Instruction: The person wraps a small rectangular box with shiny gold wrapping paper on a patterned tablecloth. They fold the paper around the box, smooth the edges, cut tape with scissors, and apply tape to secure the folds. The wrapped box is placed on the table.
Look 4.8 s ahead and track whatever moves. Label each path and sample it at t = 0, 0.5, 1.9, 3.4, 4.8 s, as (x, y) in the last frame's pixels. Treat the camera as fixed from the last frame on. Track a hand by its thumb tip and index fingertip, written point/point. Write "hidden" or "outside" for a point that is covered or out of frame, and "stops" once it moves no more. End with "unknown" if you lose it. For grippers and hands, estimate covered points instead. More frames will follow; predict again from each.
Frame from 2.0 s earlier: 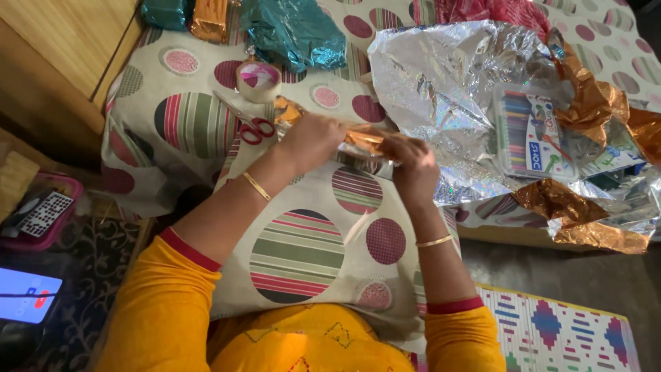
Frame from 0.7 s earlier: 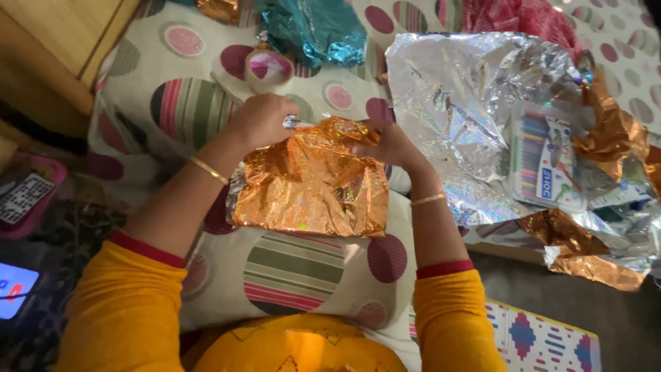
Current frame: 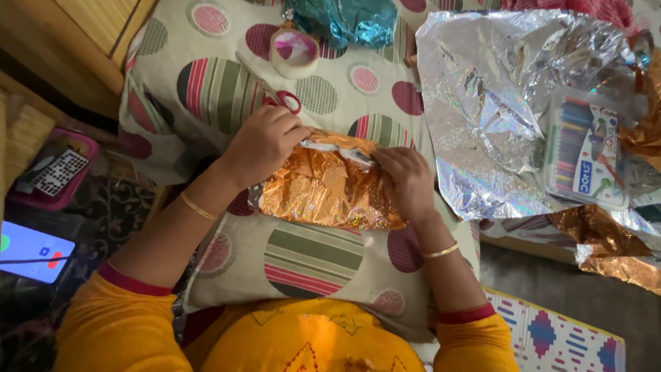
left hand: (294, 146)/(304, 135) (332, 186)/(335, 169) (319, 163)/(337, 144) (306, 173)/(316, 153) (340, 211)/(342, 163)
right hand: (382, 167)/(376, 151) (385, 165)/(378, 152) (376, 183)/(369, 169) (374, 209)/(370, 183) (333, 213)/(351, 173)

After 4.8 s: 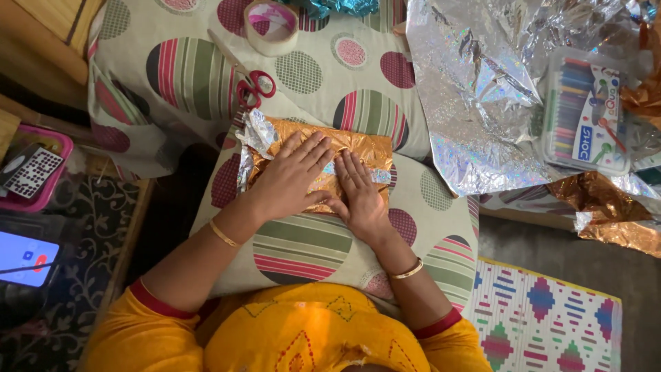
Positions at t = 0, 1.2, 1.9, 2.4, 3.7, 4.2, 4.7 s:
left hand: (331, 198)/(330, 148) (326, 192)/(320, 129) (325, 193)/(320, 129) (325, 195)/(333, 156) (326, 197)/(331, 161) (325, 198)/(329, 163) (325, 194)/(330, 148)
right hand: (324, 201)/(340, 157) (354, 166)/(356, 151) (357, 173)/(350, 156) (360, 174)/(354, 157) (389, 179)/(377, 161) (342, 175)/(367, 143) (345, 179)/(367, 146)

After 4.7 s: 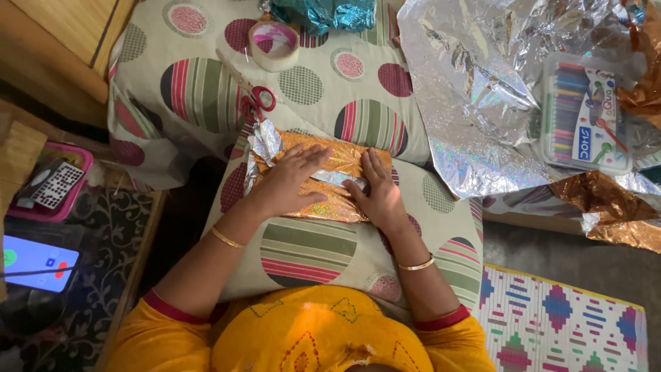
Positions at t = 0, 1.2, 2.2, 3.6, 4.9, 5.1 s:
box in shiny gold wrapping paper: (321, 176) (324, 176) (328, 174) (364, 143) (360, 146) (359, 149)
left hand: (327, 198)/(331, 154) (313, 194)/(306, 159) (306, 185)/(305, 164) (379, 122)/(373, 83) (345, 108)/(351, 96) (354, 104)/(356, 85)
right hand: (346, 184)/(367, 152) (332, 200)/(336, 167) (312, 132)/(328, 141) (418, 107)/(429, 90) (415, 114)/(423, 105) (441, 112)/(426, 102)

